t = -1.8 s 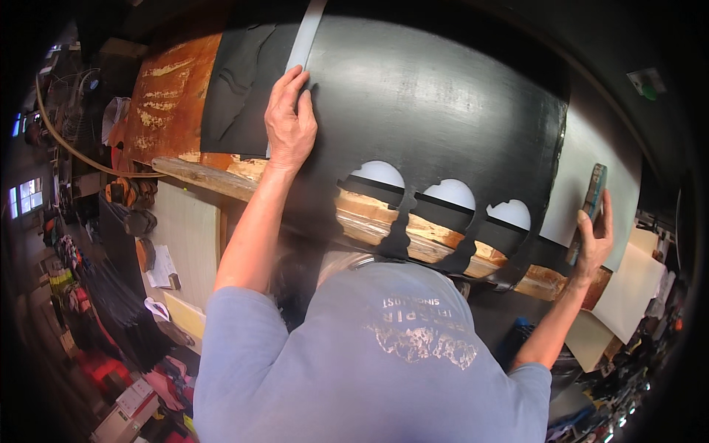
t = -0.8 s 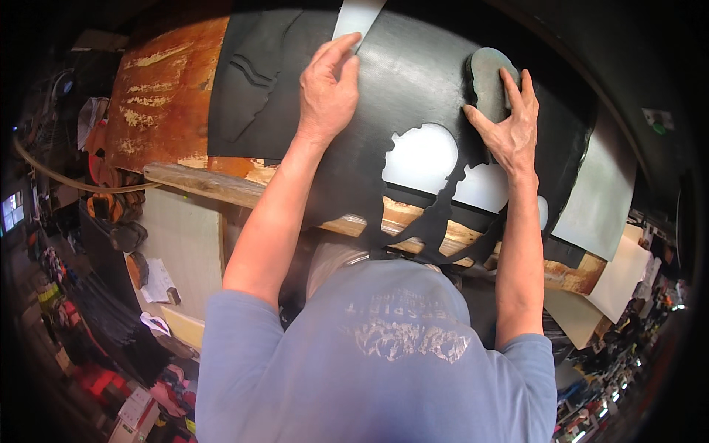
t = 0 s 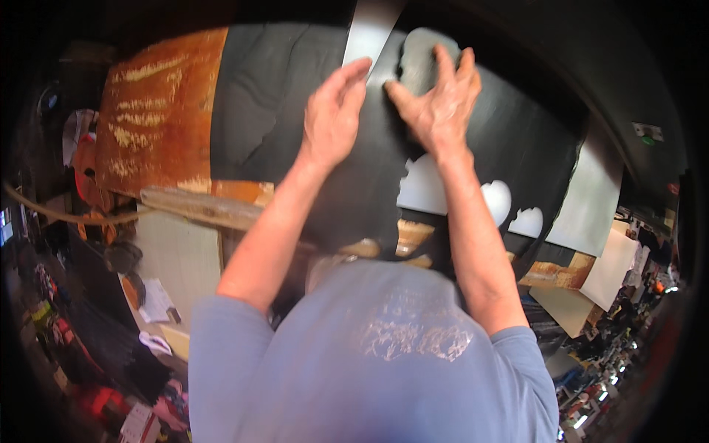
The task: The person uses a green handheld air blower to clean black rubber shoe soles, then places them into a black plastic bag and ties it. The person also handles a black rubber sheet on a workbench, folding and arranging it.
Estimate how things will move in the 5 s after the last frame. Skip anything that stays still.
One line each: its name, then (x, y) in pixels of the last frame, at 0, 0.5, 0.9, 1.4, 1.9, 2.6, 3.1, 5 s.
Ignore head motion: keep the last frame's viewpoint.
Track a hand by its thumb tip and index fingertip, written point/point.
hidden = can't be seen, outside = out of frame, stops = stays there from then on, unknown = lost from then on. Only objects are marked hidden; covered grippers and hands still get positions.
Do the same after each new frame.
black rubber sheet with cutouts: (465, 155) (465, 155) (443, 150) (468, 149) (464, 149) (480, 153) (488, 164) (479, 168)
sole-shaped metal cutting die: (427, 75) (412, 103) (428, 101) (428, 101) (428, 101) (428, 101) (428, 73) (433, 84)
left hand: (359, 86)/(364, 66) (320, 126)/(327, 109) (328, 171)/(319, 161) (339, 163)/(334, 155) (369, 142)/(365, 140) (355, 192)/(344, 190) (366, 196)/(355, 205) (406, 262)/(396, 255)
right hand: (401, 89)/(438, 50) (441, 144)/(429, 69) (436, 145)/(458, 98) (558, 192)/(552, 196) (568, 143)/(568, 160) (522, 145)/(545, 129) (384, 79)/(446, 44) (434, 305)/(429, 291)

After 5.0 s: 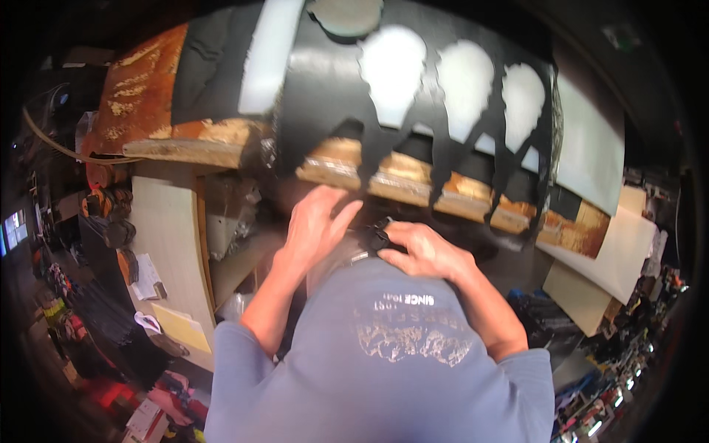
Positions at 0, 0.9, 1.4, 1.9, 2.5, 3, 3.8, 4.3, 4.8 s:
black rubber sheet with cutouts: (427, 100) (427, 100) (427, 100) (429, 101) (430, 76) stops
sole-shaped metal cutting die: (347, 13) (331, 43) (326, 54) (326, 54) (326, 54) (320, 56) (319, 47) stops
green air blower with tan hose: (67, 151) (67, 151) (67, 151) (67, 151) (67, 151) (59, 134) hidden hidden hidden
left hand: (351, 201)/(341, 195) (290, 82)/(278, 45) (267, 91)/(267, 69) (279, 109)/(278, 111) (292, 88)/(292, 89) (127, 146)/(127, 147) unknown
right hand: (390, 255)/(384, 239) (326, 81)/(346, 33) (384, 102)/(408, 64) (363, 155)/(383, 124) (390, 128)/(392, 112) (349, 109)/(377, 60) (351, 105)/(381, 57) unknown

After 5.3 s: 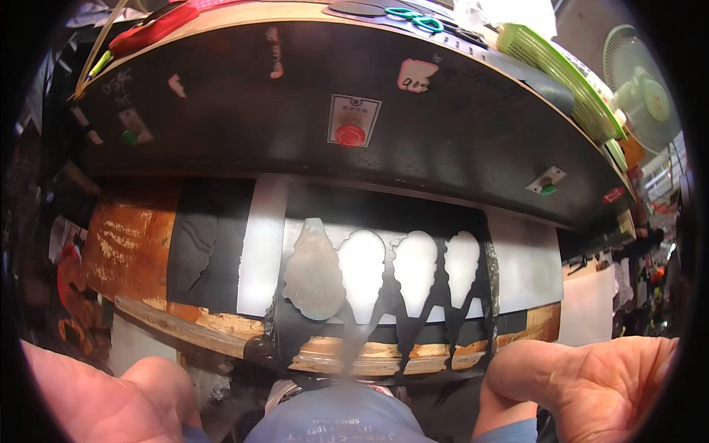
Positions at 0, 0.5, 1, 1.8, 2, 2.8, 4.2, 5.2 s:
black rubber sheet with cutouts: (390, 277) (390, 273) (384, 267) (387, 255) (384, 251) (345, 207) (345, 207) (380, 266)
sole-shaped metal cutting die: (314, 272) (310, 266) (348, 262) (317, 265) (317, 262) (316, 235) (317, 241) (294, 259)
left hand: (311, 339)/(332, 296) (283, 322)/(277, 321) (294, 333)/(284, 330) (272, 319)/(267, 302) (284, 315)/(276, 296) (280, 288)/(280, 261) (328, 302)/(293, 238) (274, 337)/(263, 321)
right hand: (565, 407)/(601, 338) (301, 307)/(324, 258) (338, 308)/(355, 258) (307, 312)/(333, 262) (304, 301)/(325, 254) (308, 280)/(323, 230) (328, 235)/(339, 213) (380, 273)/(383, 262)

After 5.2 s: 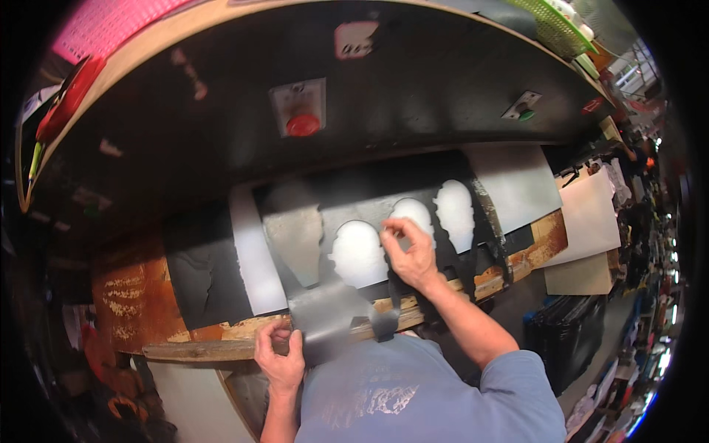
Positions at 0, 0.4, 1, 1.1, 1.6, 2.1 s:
black rubber sheet with cutouts: (377, 227) (380, 249) (387, 283) (381, 283) (373, 285) (414, 267)
worn wooden sliding press table: (133, 297) (144, 328) (178, 354) (178, 360) (169, 371) (188, 342)
left hand: (297, 327)/(282, 315) (280, 307)/(279, 313) (275, 296)/(272, 301) (276, 295)/(272, 302) (285, 312)/(280, 317) (304, 319)/(297, 312)
right hand: (378, 234)/(377, 222) (509, 190)/(499, 199) (445, 248)/(451, 254) (447, 247)/(453, 252) (449, 268)/(453, 271) (445, 288)/(449, 291)

